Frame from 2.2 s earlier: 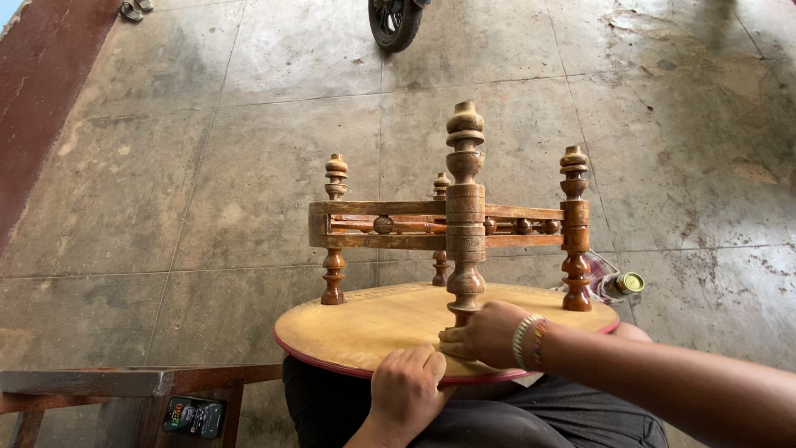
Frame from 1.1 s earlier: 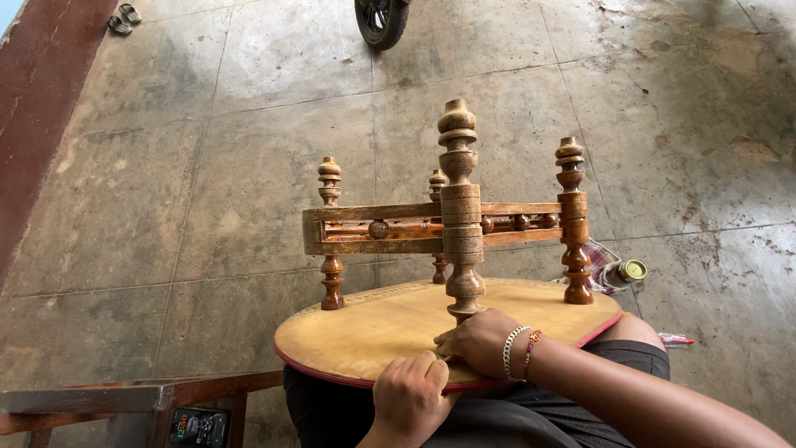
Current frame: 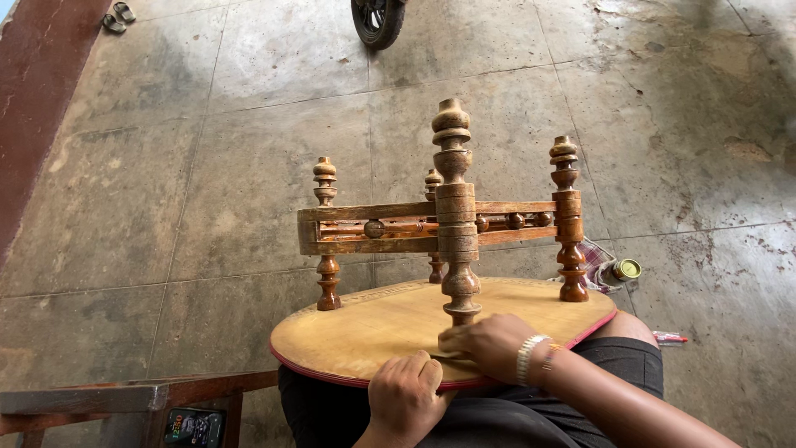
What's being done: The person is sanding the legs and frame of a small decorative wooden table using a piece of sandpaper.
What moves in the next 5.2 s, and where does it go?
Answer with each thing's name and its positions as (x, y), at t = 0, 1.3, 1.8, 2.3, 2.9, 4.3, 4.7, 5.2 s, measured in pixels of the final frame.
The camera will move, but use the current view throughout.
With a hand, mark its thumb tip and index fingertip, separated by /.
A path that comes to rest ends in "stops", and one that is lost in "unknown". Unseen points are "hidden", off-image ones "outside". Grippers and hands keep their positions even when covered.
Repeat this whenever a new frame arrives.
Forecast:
small oval wooden table: (439, 277) (441, 272) (442, 271) (440, 266) (442, 267) (442, 263) stops
piece of sandpaper: (449, 356) (500, 330) (489, 332) (479, 326) (489, 338) (496, 345) (492, 334) (493, 339)
left hand: (447, 386)/(431, 377) (476, 297)/(469, 293) (491, 307)/(484, 295) (487, 299)/(477, 287) (488, 308)/(475, 289) (491, 307)/(484, 297) (489, 308)/(480, 295) (488, 315)/(473, 302)
right hand: (458, 354)/(442, 346) (512, 337)/(509, 329) (488, 335)/(489, 340) (459, 334)/(471, 333) (477, 389)/(485, 330) (496, 363)/(483, 331) (497, 343)/(483, 338) (506, 349)/(491, 338)

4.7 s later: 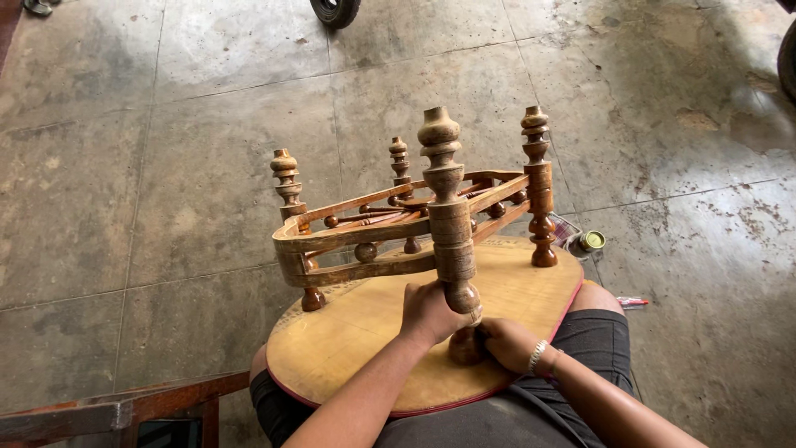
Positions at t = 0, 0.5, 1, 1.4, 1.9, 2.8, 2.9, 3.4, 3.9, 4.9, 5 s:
small oval wooden table: (428, 266) (427, 264) (427, 265) (429, 264) (431, 258) (435, 256) (434, 255) (430, 257) (436, 254) (437, 252) (430, 253)
piece of sandpaper: (481, 332) (482, 339) (479, 334) (473, 317) (439, 338) (452, 343) (457, 339) (448, 335) (451, 332) (466, 334) (455, 339)
left hand: (479, 313)/(468, 299) (478, 319)/(461, 304) (453, 340)/(458, 318) (447, 324)/(447, 324) (439, 357)/(436, 358) (471, 338)/(439, 308) (476, 338)/(440, 306) (443, 342)/(447, 326) (453, 338)/(458, 324) (470, 339)/(464, 323) (458, 341)/(460, 325)
right hand: (486, 342)/(472, 336) (496, 349)/(481, 338) (491, 340)/(478, 333) (455, 317)/(447, 318) (457, 312)/(453, 301) (456, 316)/(450, 303) (456, 320)/(452, 306) (466, 341)/(470, 335) (468, 342)/(471, 339) (486, 332)/(492, 330) (473, 350)/(477, 339)

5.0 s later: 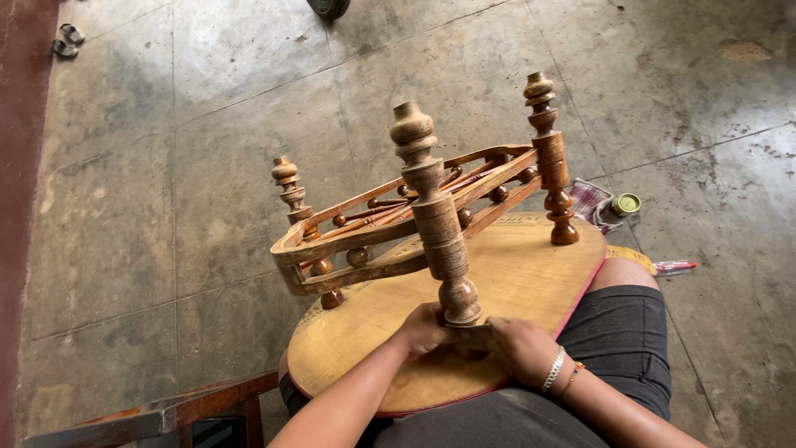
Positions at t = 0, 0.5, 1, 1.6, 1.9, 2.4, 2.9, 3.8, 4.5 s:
piece of sandpaper: (470, 335) (480, 329) (470, 349) (531, 302) (527, 325) (502, 335) (478, 347) (491, 330) (491, 328)
left hand: (472, 337)/(474, 320) (482, 335)/(479, 318) (458, 354)/(471, 325) (504, 324)/(496, 319) (490, 365)/(487, 338) (457, 345)/(458, 315) (479, 350)/(484, 334) (490, 338)/(488, 326) (470, 344)/(460, 296)
right hand: (489, 344)/(493, 332) (498, 329)/(493, 332) (490, 364)/(486, 356) (540, 308)/(546, 303) (536, 324)/(534, 316) (508, 328)/(509, 326) (484, 345)/(494, 336) (493, 328)/(510, 330) (482, 354)/(476, 319)

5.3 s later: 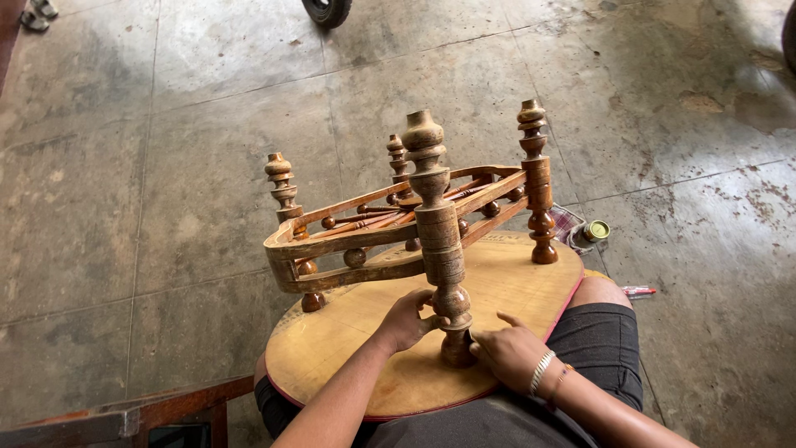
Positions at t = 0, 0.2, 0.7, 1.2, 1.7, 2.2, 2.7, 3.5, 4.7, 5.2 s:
right hand: (475, 349)/(480, 349) (459, 342)/(473, 344) (467, 364)/(480, 350) (443, 359)/(476, 345) (450, 349)/(468, 340) (462, 375)/(472, 329) (458, 369)/(471, 327) (471, 352)/(465, 336) (488, 339)/(480, 337) (492, 343)/(488, 342)

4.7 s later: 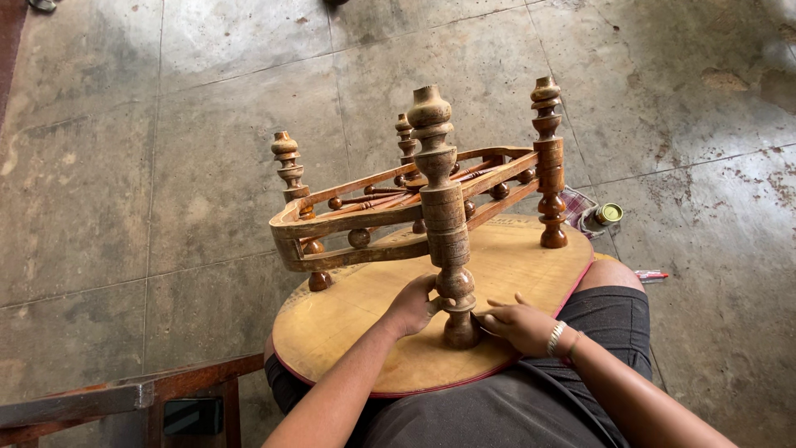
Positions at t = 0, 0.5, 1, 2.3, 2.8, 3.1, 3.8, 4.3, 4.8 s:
small oval wooden table: (428, 245) (426, 243) (418, 253) (417, 248) (420, 251) (439, 262) (457, 241) (463, 246) (462, 247)
piece of sandpaper: (480, 319) (483, 322) (510, 280) (549, 199) (561, 217) (577, 224) (577, 198) (590, 222) (595, 229)
left hand: (459, 304)/(451, 285) (457, 305)/(448, 279) (466, 276)/(450, 276) (414, 293)/(408, 286) (400, 281)/(393, 282) (398, 284)/(395, 285) (378, 263)/(376, 267) stops
right hand: (490, 325)/(482, 322) (493, 328)/(490, 327) (524, 286)/(512, 291) (554, 198)/(533, 209) (562, 218)/(546, 227) (577, 227)/(558, 235) (577, 201)/(560, 210) (587, 225)/(569, 236) (591, 231)/(572, 247)

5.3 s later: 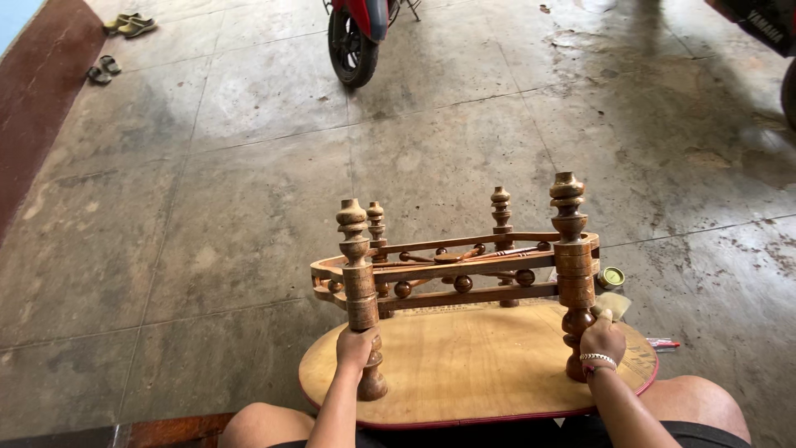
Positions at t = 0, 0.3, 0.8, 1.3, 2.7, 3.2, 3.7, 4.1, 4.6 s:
piece of sandpaper: (612, 306) (603, 308) (412, 312) (389, 304) (393, 283) (421, 264) (395, 274) (464, 275) (395, 286)
left hand: (379, 327)/(376, 328) (377, 335)/(371, 324) (390, 340)/(384, 334) (389, 348)/(393, 347) (388, 351)/(392, 346) (387, 347)/(391, 343) (387, 345)/(390, 341) (384, 344)/(392, 342) (386, 354)/(391, 354)
right hand: (608, 307)/(587, 317) (606, 315)/(597, 319) (410, 306)/(413, 289) (395, 309)/(390, 298) (391, 281)/(402, 277) (403, 267)/(410, 270) (399, 281)/(399, 273) (461, 273)/(473, 280) (400, 289)/(400, 286)

